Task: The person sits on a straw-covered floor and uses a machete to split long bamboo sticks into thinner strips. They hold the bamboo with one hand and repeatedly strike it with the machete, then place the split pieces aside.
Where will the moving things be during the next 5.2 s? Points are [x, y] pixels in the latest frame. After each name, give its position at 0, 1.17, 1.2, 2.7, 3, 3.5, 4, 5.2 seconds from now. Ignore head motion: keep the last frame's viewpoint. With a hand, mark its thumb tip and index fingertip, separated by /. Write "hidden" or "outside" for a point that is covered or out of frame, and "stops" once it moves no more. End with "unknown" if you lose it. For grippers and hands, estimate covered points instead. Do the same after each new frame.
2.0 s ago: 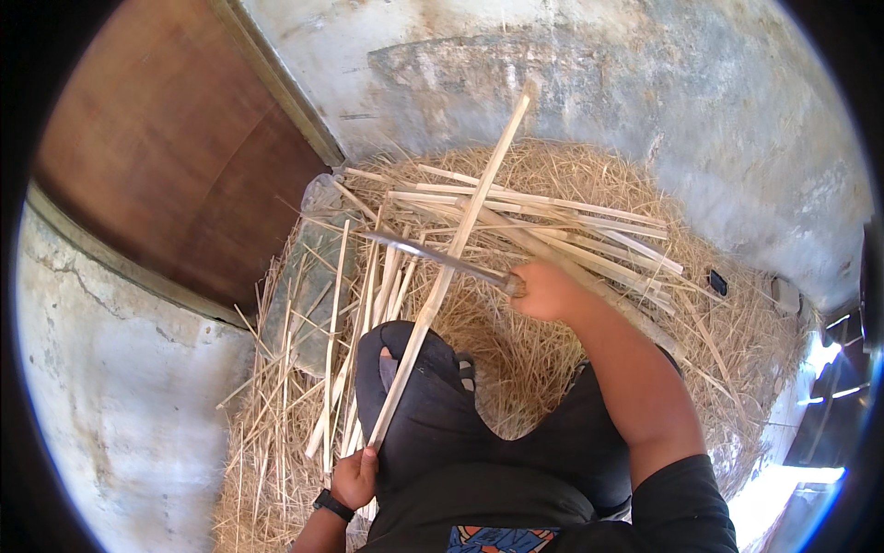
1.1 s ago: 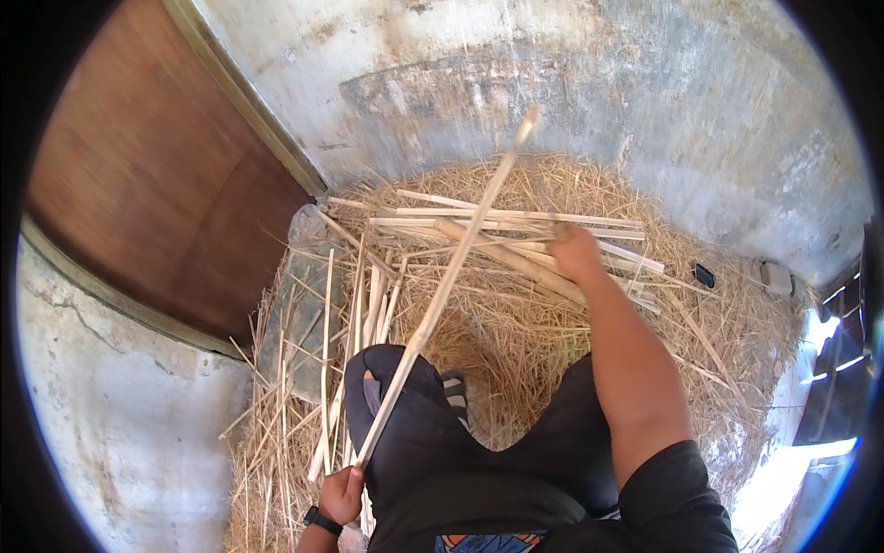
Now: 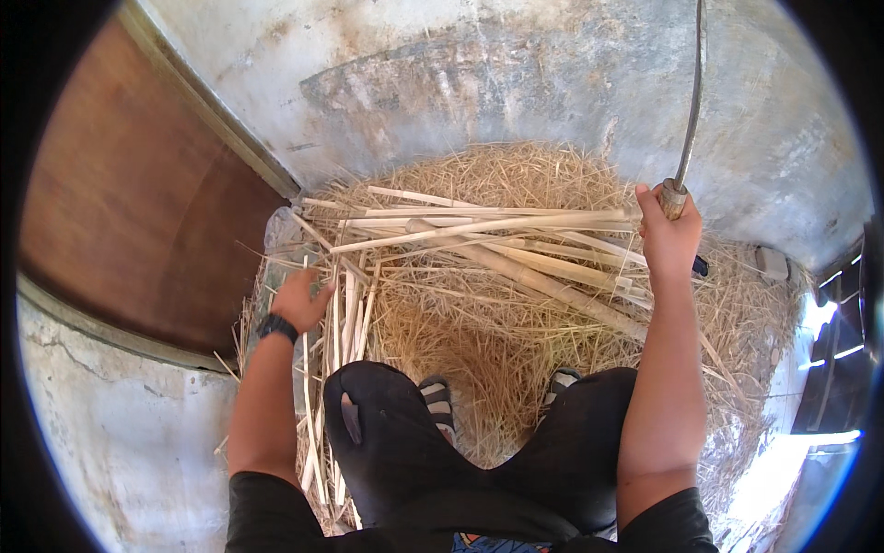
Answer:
machete: [689, 135] [575, 175] [592, 184] [571, 191] [570, 192] [565, 193] [557, 202] [559, 208]
long bamboo strip: hidden [303, 386] [303, 386] [302, 395] [299, 400] [321, 386] stops
left hand: [331, 286]/[314, 273] [364, 445]/[356, 446] [365, 444]/[359, 446] [295, 437]/[289, 442] [289, 442]/[287, 455] [343, 442]/[330, 435] [360, 431]/[343, 423] [358, 418]/[351, 417]
right hand: [641, 188]/[650, 201] [587, 228]/[603, 237] [590, 230]/[606, 239] [573, 236]/[590, 241] [572, 237]/[586, 239] [567, 236]/[584, 242] [565, 243]/[582, 246] [566, 248]/[584, 252]

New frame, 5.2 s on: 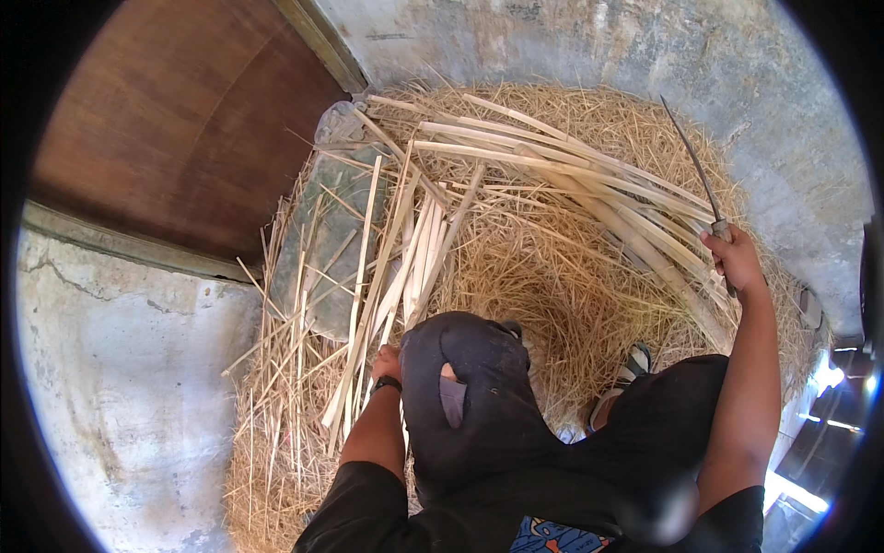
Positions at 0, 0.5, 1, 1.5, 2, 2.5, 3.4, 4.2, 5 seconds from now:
machete: [706, 191] [697, 165] [498, 323] [497, 285] [550, 245] [585, 210] [502, 306] [600, 183] [487, 338]
long bamboo strip: [432, 276] [359, 224] [526, 247] [524, 271] [533, 270] [535, 261] [534, 262] [528, 259] [518, 254]
left hand: [399, 352]/[390, 350] [331, 353]/[344, 357] [426, 429]/[436, 433] [429, 424]/[422, 425] [428, 427]/[423, 435] [423, 423]/[414, 429] [414, 423]/[413, 434] [425, 427]/[413, 432] [423, 432]/[411, 435]
right hand: [704, 233]/[716, 242] [699, 225]/[708, 219] [588, 334]/[591, 311] [576, 314]/[570, 292] [601, 299]/[598, 282] [620, 274]/[616, 244] [589, 319]/[587, 296] [639, 254]/[636, 240] [586, 326]/[577, 293]

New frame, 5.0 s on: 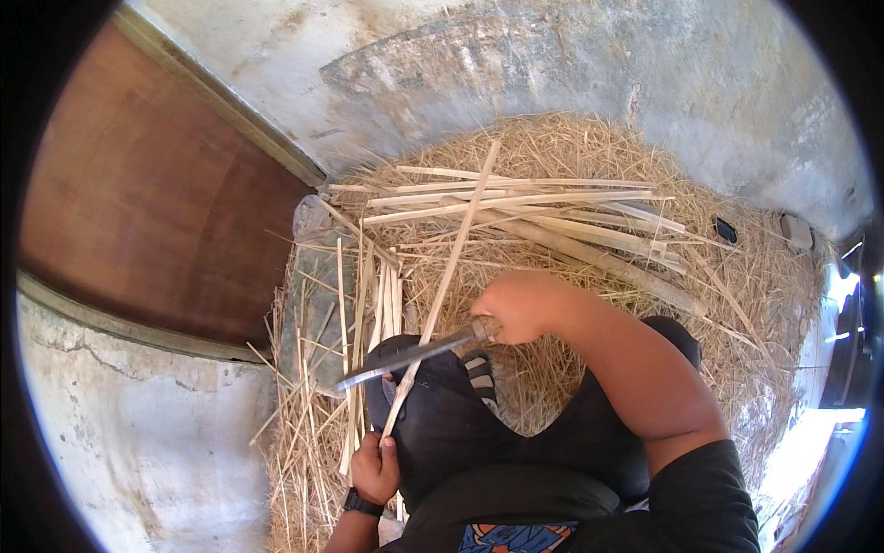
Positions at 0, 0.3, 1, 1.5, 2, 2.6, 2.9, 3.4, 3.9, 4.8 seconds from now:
machete: [421, 351] [445, 239] [438, 295] [436, 292] [420, 314] [425, 326] [435, 253] [460, 213] [497, 187] [430, 344]
long bamboo strip: [445, 283] [439, 284] [439, 301] [447, 297] [460, 293] [458, 290] [449, 281] [441, 281] [445, 283] [454, 278]
left hand: [391, 436]/[386, 444] [382, 435]/[386, 447] [383, 469]/[395, 480] [400, 456]/[404, 467] [394, 452]/[400, 463] [384, 449]/[395, 468] [387, 447]/[398, 465] [383, 444]/[396, 466] [392, 446]/[390, 461] [391, 449]/[390, 458]
right hand: [505, 326]/[494, 302] [517, 280]/[515, 256] [522, 309]/[512, 288] [513, 301]/[498, 284] [512, 312]/[500, 299] [506, 300]/[491, 282] [518, 279]/[507, 267] [526, 255]/[519, 241] [542, 237]/[541, 216] [508, 299]/[495, 291]

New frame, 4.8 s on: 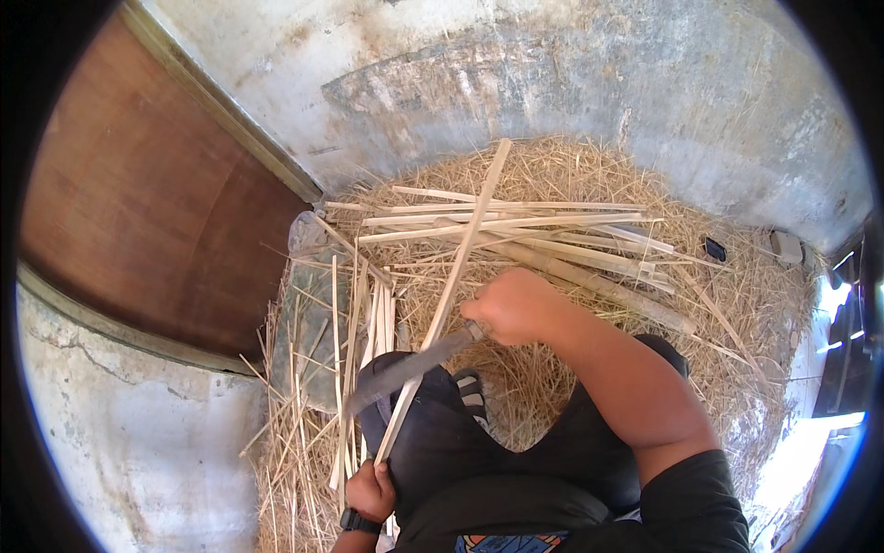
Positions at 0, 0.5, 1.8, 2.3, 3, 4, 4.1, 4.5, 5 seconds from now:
machete: [421, 361] [446, 267] [527, 184] [529, 185] [466, 243] [423, 325] [419, 360] [413, 347] [417, 364]
long bamboo strip: [446, 299] [449, 288] [461, 311] [457, 304] [448, 304] [438, 297] [447, 305] stops
right hand: [497, 319]/[485, 312] [526, 278]/[516, 266] [573, 231]/[565, 221] [558, 241]/[554, 228] [527, 281]/[520, 270] [495, 332]/[492, 314] [492, 344]/[488, 327] [489, 348]/[482, 335] [496, 342]/[488, 333]

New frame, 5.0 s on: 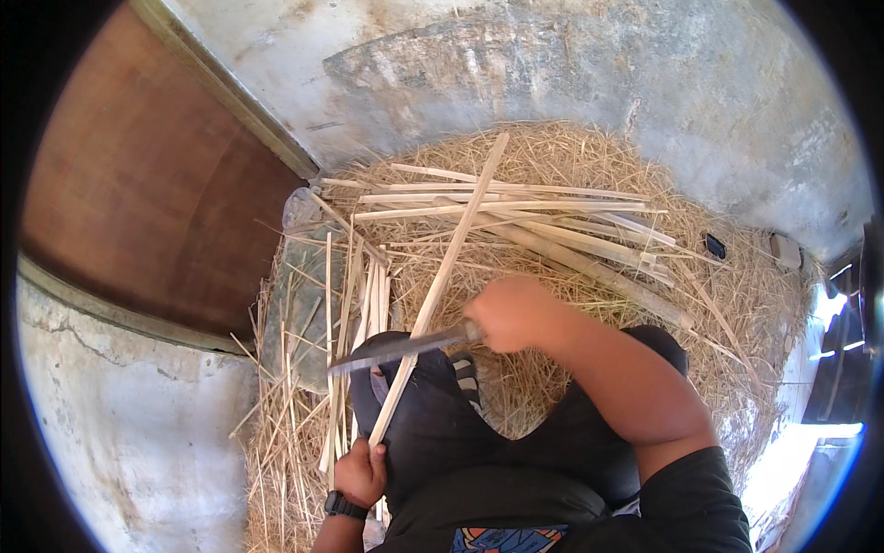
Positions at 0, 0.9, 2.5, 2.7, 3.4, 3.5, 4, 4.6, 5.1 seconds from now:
machete: [412, 347] [434, 243] [428, 239] [424, 239] [413, 242] [414, 239] [430, 225] [434, 228] [437, 267]
long bamboo strip: [438, 288] [438, 281] [454, 313] [451, 318] [447, 320] [448, 319] [453, 315] [448, 284] [436, 266]
left hand: [382, 446]/[370, 455] [381, 443]/[368, 451] outside outside unknown
right hand: [494, 327]/[486, 317] [497, 283]/[502, 266] [453, 311]/[449, 301] [451, 313]/[448, 304] [449, 319]/[443, 306] [454, 317]/[447, 305] [458, 304]/[453, 292] [483, 270]/[482, 245] [507, 288]/[503, 275]

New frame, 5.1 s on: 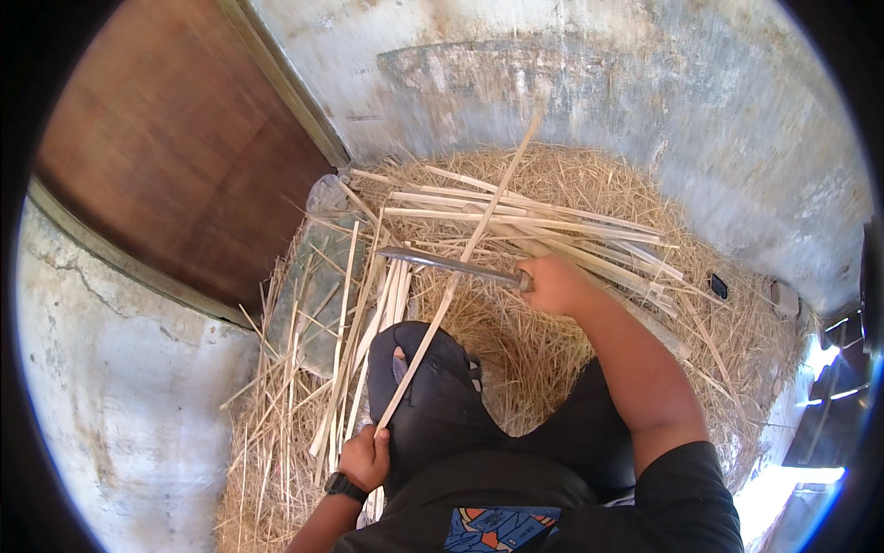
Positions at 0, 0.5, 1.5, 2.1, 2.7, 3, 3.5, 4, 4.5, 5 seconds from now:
machete: [463, 267] [463, 268] [507, 218] [483, 259] [476, 262] [526, 208] [523, 211] [503, 207] [483, 226] [498, 214]
long bamboo strip: [460, 267] [464, 277] [470, 273] [482, 275] [476, 258] [473, 257] [473, 256] [467, 261] stops
left hand: [386, 430]/[377, 441] [383, 431]/[371, 440] [379, 429]/[367, 443] [391, 432]/[376, 443] [384, 428]/[375, 441] [388, 428]/[379, 440] [387, 426]/[379, 438] [376, 422]/[375, 442] [369, 420]/[375, 446] [380, 429]/[378, 443]
right hand: [524, 294]/[522, 282] [529, 299]/[522, 288] [547, 270]/[550, 255] [531, 305]/[537, 284] [528, 307]/[536, 283] [547, 272]/[554, 251] [551, 275]/[564, 265] [540, 260]/[549, 246] [539, 270]/[536, 257] [539, 264]/[542, 249]

